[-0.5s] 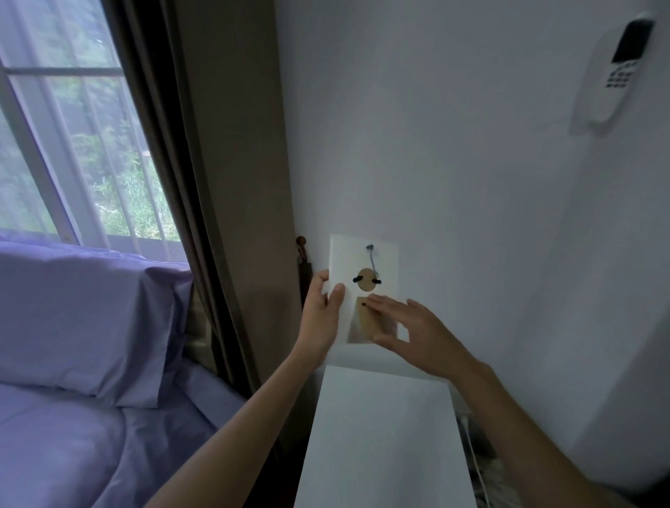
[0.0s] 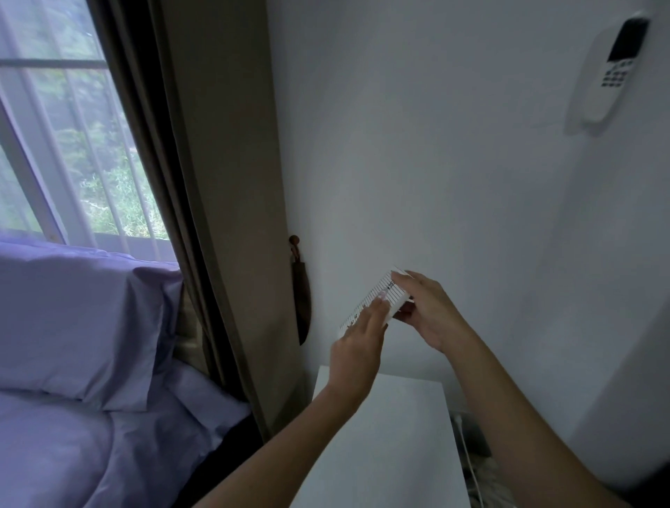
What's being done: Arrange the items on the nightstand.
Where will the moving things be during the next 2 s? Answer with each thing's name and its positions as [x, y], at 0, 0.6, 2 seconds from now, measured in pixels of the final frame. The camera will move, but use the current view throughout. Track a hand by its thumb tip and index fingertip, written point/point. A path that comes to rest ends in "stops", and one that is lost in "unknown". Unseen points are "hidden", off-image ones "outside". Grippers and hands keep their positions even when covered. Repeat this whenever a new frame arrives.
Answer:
white photo frame with cartoon girl picture: [378, 303] [382, 351] [362, 434]
left hand: [388, 342]/[385, 308] [361, 328]/[357, 294] [345, 453]/[332, 405]
right hand: [392, 273]/[384, 281] [408, 308]/[402, 299] [381, 423]/[387, 398]

